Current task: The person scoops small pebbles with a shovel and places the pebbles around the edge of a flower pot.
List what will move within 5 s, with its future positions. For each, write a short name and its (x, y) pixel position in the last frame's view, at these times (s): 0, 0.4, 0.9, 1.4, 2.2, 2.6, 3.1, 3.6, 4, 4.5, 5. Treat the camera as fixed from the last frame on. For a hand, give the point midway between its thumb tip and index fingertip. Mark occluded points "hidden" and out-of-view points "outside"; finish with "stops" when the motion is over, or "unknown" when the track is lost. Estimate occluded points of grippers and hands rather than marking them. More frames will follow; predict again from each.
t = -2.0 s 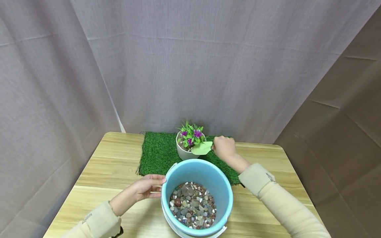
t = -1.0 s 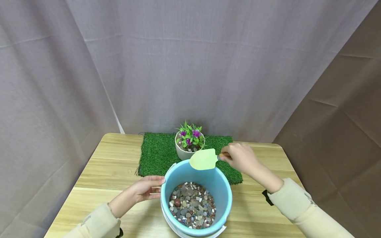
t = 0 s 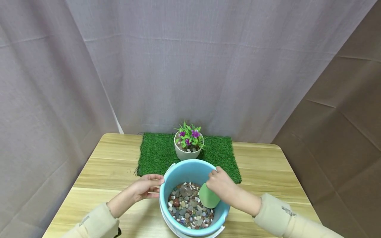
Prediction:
light green shovel with wooden handle: (209, 194) (205, 195) (202, 200) (195, 205) (195, 187) (197, 181) (199, 177) (200, 169) (204, 164) (206, 156) (210, 153)
scoop of tan and brown pebbles: hidden hidden hidden hidden (182, 194) (185, 184) (187, 179) (188, 171) (192, 163) (195, 155) (199, 151)
right hand: (221, 184) (219, 185) (213, 190) (209, 196) (214, 180) (217, 174) (219, 170) (220, 165) (224, 161) (225, 155) (228, 152)

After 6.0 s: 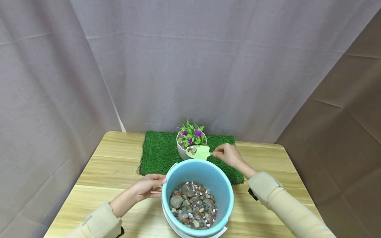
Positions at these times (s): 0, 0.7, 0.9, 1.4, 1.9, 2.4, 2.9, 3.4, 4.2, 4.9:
light green shovel with wooden handle: (202, 153) (199, 146) (198, 146) (205, 147) (211, 150) (209, 160) (205, 176) (208, 191) (198, 207) (197, 207)
right hand: (219, 154) (219, 143) (219, 143) (225, 146) (229, 149) (228, 157) (223, 172) (220, 182) (211, 190) (210, 190)

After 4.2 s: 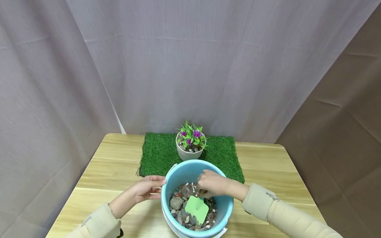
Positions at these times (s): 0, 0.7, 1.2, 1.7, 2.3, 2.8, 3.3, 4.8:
light green shovel with wooden handle: (198, 208) (196, 207) (197, 195) (198, 183) (199, 170) (199, 164) (204, 156) (201, 149)
scoop of dark gray pebbles: (190, 220) (188, 220) (186, 206) (186, 191) (185, 174) (186, 166) (191, 154) (191, 148)
right hand: (210, 191) (210, 190) (214, 181) (217, 172) (219, 163) (219, 160) (223, 155) (217, 150)

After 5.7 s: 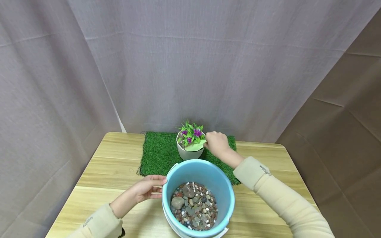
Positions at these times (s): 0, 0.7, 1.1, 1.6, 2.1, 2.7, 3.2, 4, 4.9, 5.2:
light green shovel with wooden handle: (197, 145) (200, 150) (204, 154) (205, 169) (207, 188) (209, 197) (205, 205) (197, 208) (199, 197) (202, 190)
scoop of beige and gray pebbles: hidden hidden hidden hidden hidden hidden hidden (187, 221) (186, 209) (189, 200)
right hand: (216, 143) (218, 150) (224, 153) (225, 164) (222, 179) (218, 183) (215, 192) (211, 194) (216, 184) (220, 179)

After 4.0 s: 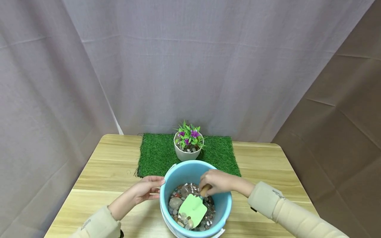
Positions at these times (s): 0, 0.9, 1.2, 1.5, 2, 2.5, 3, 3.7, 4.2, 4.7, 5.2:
light green shovel with wooden handle: (195, 208) (197, 197) (200, 190) (203, 177) (209, 158) (213, 148) (218, 143) (215, 137) (204, 132) (199, 128) (210, 124)
scoop of beige and gray pebbles: (186, 221) (184, 209) (187, 200) (189, 184) (195, 161) (199, 148) (206, 140) (204, 135) hidden hidden hidden
right hand: (209, 194) (213, 184) (217, 179) (222, 169) (229, 154) (232, 147) (235, 144) (230, 139) (221, 133) (215, 127) (227, 125)

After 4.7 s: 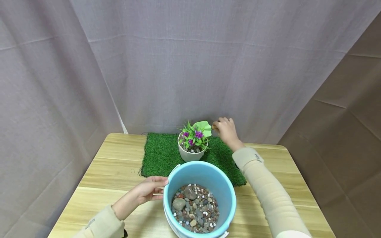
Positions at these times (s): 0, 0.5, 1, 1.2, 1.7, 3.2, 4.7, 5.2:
light green shovel with wooden handle: (204, 128) (215, 125) (225, 127) (224, 129) (206, 155) (200, 210) (205, 175) (210, 163)
scoop of reddish and gray pebbles: hidden hidden hidden hidden hidden (193, 222) (193, 182) (198, 168)
right hand: (219, 128) (232, 126) (244, 129) (242, 132) (228, 153) (213, 200) (223, 167) (229, 157)

